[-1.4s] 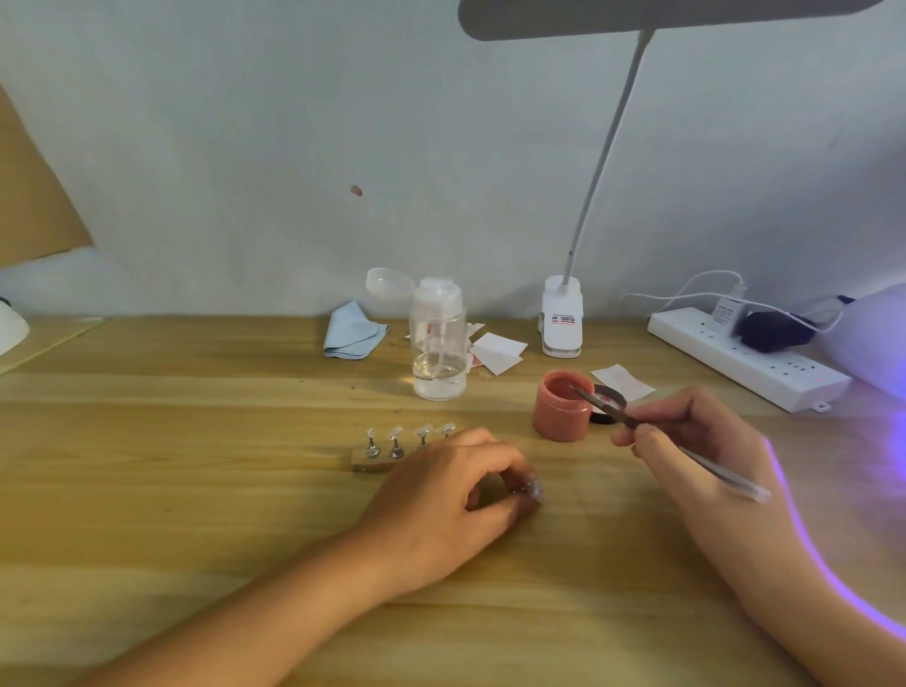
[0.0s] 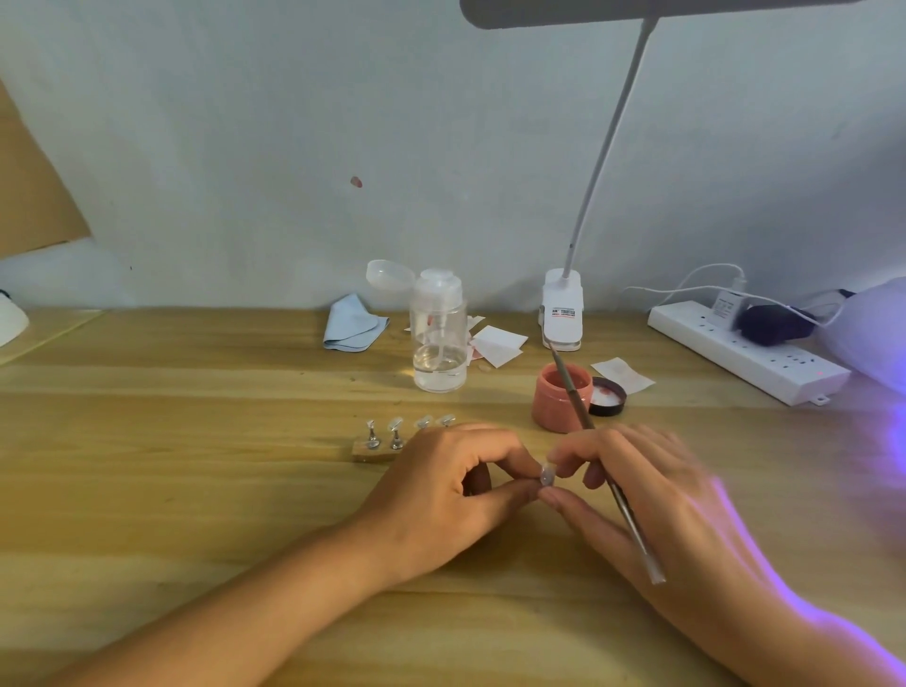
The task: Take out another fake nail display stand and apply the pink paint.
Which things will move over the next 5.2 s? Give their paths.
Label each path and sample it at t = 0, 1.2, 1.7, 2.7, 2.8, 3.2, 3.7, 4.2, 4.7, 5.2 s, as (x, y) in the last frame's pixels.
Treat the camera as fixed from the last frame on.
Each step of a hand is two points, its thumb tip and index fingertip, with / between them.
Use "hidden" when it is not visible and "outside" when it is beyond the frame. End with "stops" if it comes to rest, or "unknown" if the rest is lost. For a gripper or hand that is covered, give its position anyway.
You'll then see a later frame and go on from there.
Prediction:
nail brush with dark and silver handle: (606, 470) (648, 432) (650, 437) (646, 435) (645, 435) (637, 434) (635, 433) (635, 429) (647, 431) (649, 407)
small metal stand with fake nail: (545, 476) (534, 469) (536, 460) (500, 412) (471, 381) (477, 427) (473, 425) (470, 426) (511, 428) (518, 431)
wooden base with row of nail stands: (413, 448) (413, 448) (413, 448) (413, 448) (413, 448) (413, 448) (413, 448) (424, 446) (457, 437) (455, 432)
left hand: (543, 489)/(549, 485) (533, 481)/(540, 476) (529, 478)/(547, 472) (504, 422)/(508, 416) (477, 398)/(480, 390) (495, 431)/(478, 429) (492, 436)/(467, 419) (438, 463)/(416, 416) (458, 451)/(450, 430) (455, 448)/(453, 421)
right hand: (548, 495)/(553, 475) (625, 418)/(628, 413) (631, 426)/(618, 424) (622, 413)/(616, 419) (628, 412)/(617, 418) (622, 414)/(610, 416) (623, 416)/(608, 414) (627, 414)/(610, 404) (618, 429)/(604, 407) (619, 404)/(607, 393)

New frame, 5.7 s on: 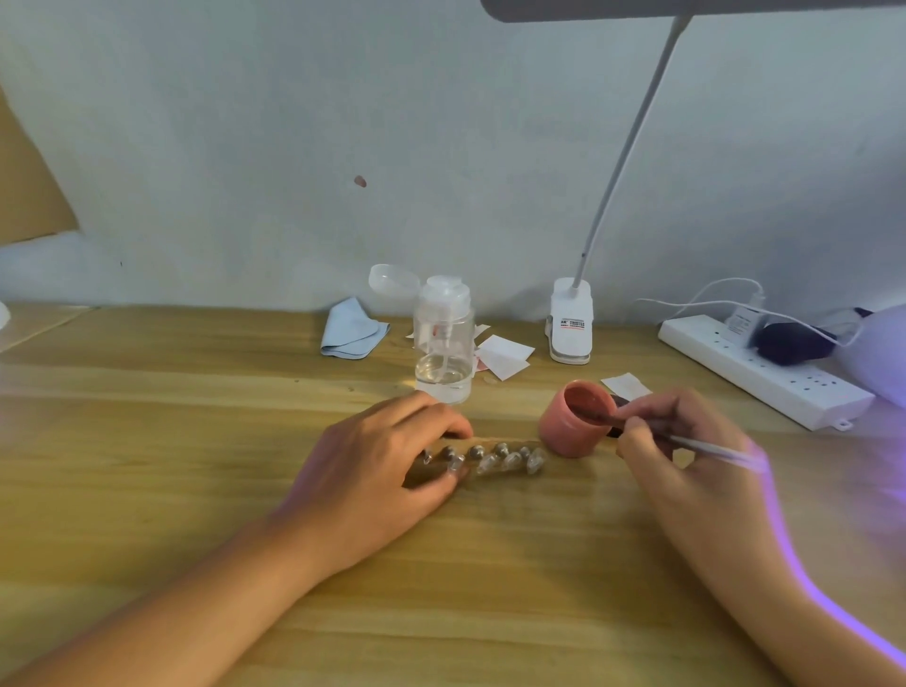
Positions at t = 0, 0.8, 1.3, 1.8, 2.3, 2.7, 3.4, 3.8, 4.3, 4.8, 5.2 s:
nail brush with dark and silver handle: (665, 436) (709, 467) (692, 493) (691, 496) (644, 488) (631, 506) (615, 494) (617, 499) (626, 492) (697, 441) (681, 444)
small metal stand with fake nail: (532, 459) (523, 448) (529, 452) (529, 449) (541, 432) (561, 464) (539, 450) (558, 468) (544, 455) (536, 457) (540, 466)
wooden base with row of nail stands: (474, 456) (472, 452) (475, 458) (473, 458) (490, 454) (505, 471) (485, 454) (500, 469) (489, 458) stops
left hand: (462, 473)/(469, 439) (464, 469)/(463, 436) (464, 474)/(467, 441) (466, 473)/(466, 440) (483, 475)/(477, 438) (490, 483)/(488, 452) (473, 471)/(477, 439) (486, 481)/(487, 449) (479, 474)/(482, 444) (468, 473)/(476, 441) (472, 477)/(480, 449)
right hand: (622, 430)/(618, 424) (626, 419)/(639, 427) (594, 457)/(608, 465) (600, 469)/(602, 472) (556, 473)/(594, 432) (556, 482)/(583, 455) (552, 491)/(569, 440) (553, 481)/(575, 450) (568, 488)/(582, 438) (642, 425)/(625, 413) (626, 429)/(620, 426)

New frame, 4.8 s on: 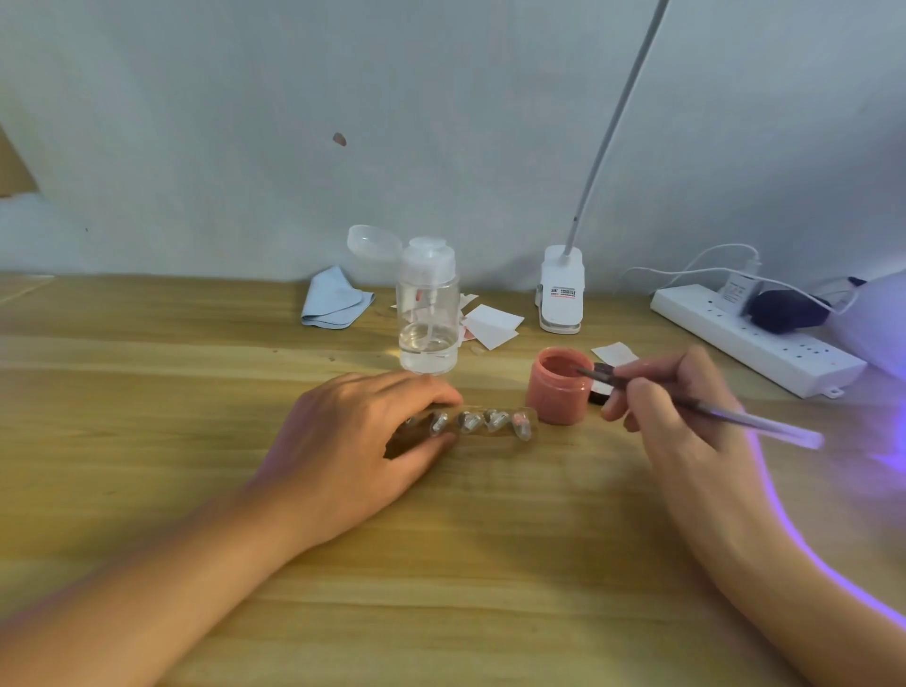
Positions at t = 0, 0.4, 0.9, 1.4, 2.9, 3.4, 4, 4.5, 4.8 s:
nail brush with dark and silver handle: (689, 404) (673, 408) (665, 412) (693, 417) (723, 447) (688, 426) (680, 423) (698, 452) (686, 455)
right hand: (632, 388)/(615, 377) (616, 395)/(610, 391) (603, 396)/(598, 388) (619, 388)/(606, 377) (601, 396)/(622, 398) (622, 398)/(609, 406) (628, 395)/(605, 395) (594, 415)/(597, 422) (587, 424)/(591, 436)

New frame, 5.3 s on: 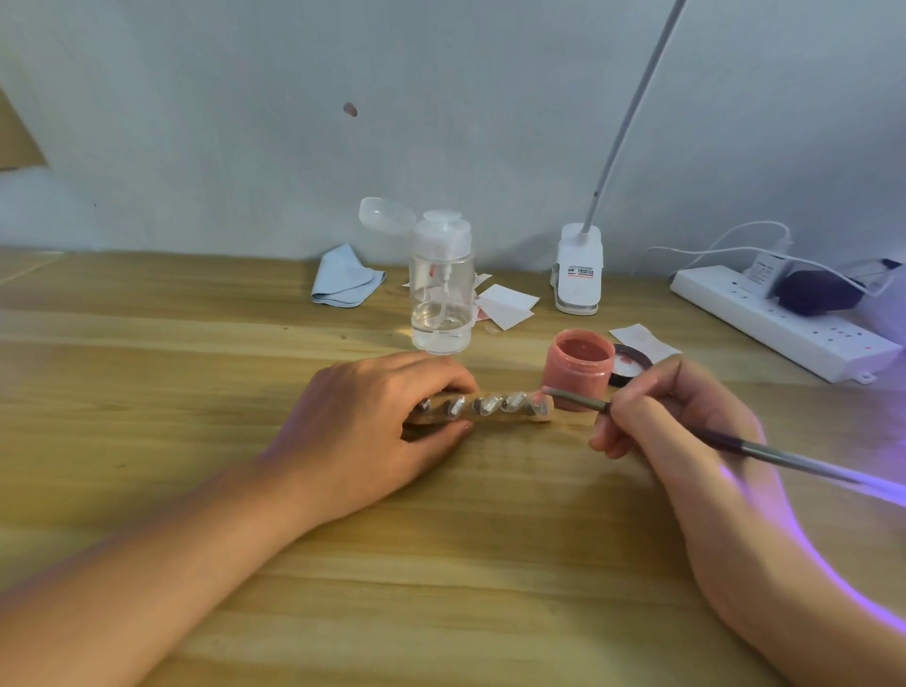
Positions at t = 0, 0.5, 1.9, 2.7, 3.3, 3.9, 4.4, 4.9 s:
nail brush with dark and silver handle: (725, 442) (720, 452) (728, 449) (727, 440) (741, 435) (702, 452) (725, 452) (702, 408)
right hand: (614, 411)/(613, 419) (608, 416)/(605, 418) (619, 425)/(614, 421) (616, 406)/(631, 415) (618, 372)/(642, 386) (604, 422)/(617, 430) (620, 418)/(627, 424) (659, 388)/(633, 379)

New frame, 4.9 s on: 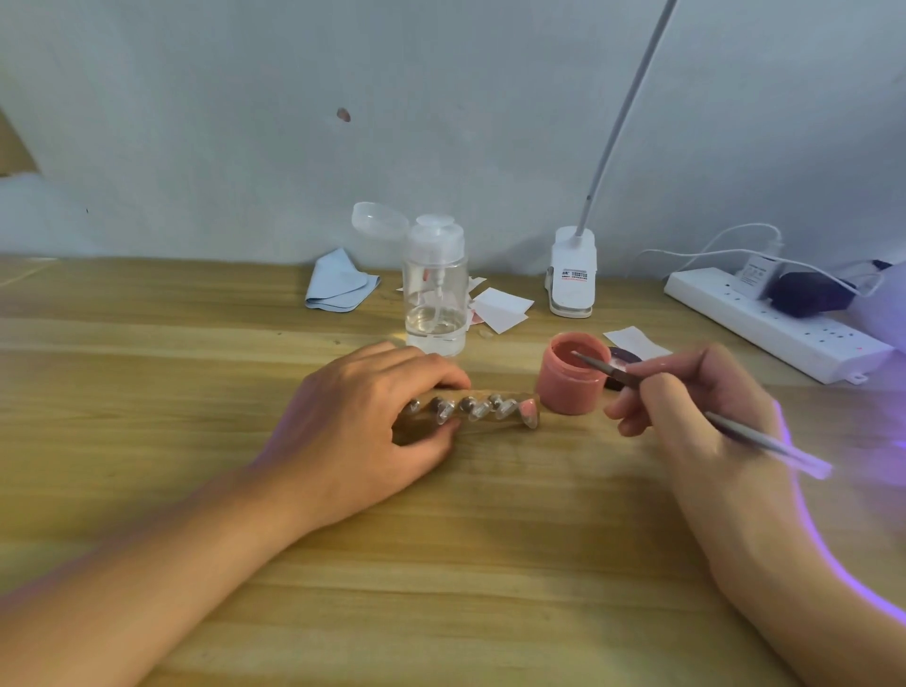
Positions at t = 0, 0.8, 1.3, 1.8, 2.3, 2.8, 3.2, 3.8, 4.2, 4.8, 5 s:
nail brush with dark and silver handle: (694, 411) (685, 410) (678, 419) (679, 395) (700, 440) (666, 477) (661, 476) (666, 485) (661, 485) (664, 488) (677, 491)
small metal stand with fake nail: (528, 412) (533, 398) stops
right hand: (652, 391)/(626, 382) (650, 379)/(624, 372) (611, 386)/(624, 373) (623, 365)/(615, 356) (607, 393)/(601, 386) (567, 430)/(585, 417) (561, 433)/(580, 418) (569, 441)/(580, 418) (564, 444)/(578, 421) (568, 448)/(582, 424) (575, 442)/(589, 424)

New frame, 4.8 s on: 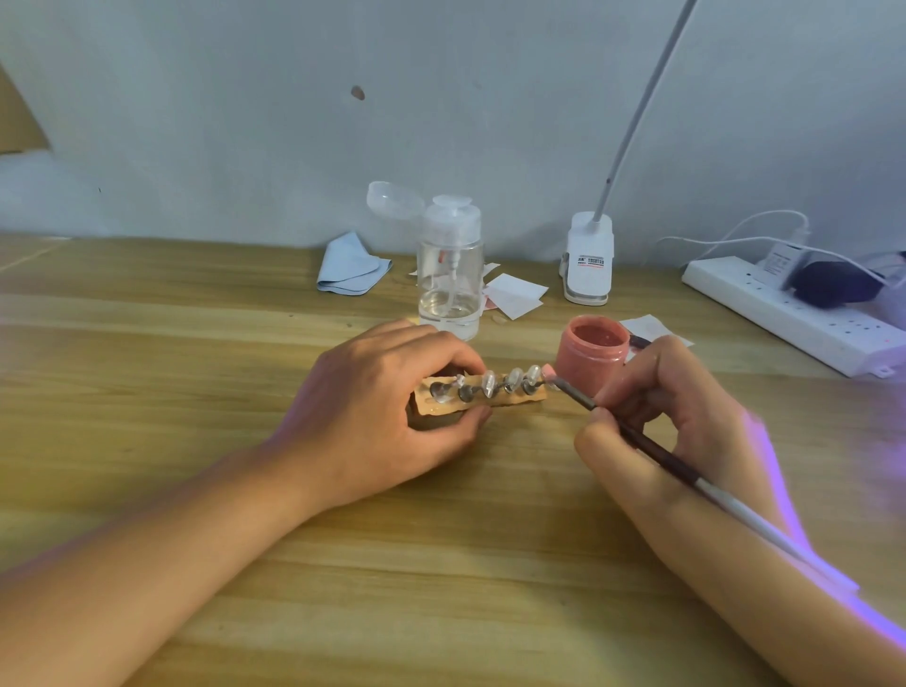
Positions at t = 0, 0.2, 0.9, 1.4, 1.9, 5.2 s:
nail brush with dark and silver handle: (688, 475) (701, 478) (720, 423) (743, 426) (719, 429) hidden
small metal stand with fake nail: (549, 375) (550, 377) (532, 377) (532, 376) (536, 383) (527, 411)
wooden base with row of nail stands: (483, 391) (482, 391) (477, 389) (477, 384) (480, 387) (497, 408)
left hand: (486, 410)/(482, 379) (486, 407)/(482, 379) (474, 406)/(473, 377) (467, 401)/(476, 370) (469, 406)/(478, 371) (515, 412)/(511, 393)
right hand: (588, 432)/(602, 409) (595, 427)/(610, 409) (612, 375)/(625, 379) (633, 385)/(646, 402) (630, 402)/(633, 404) unknown

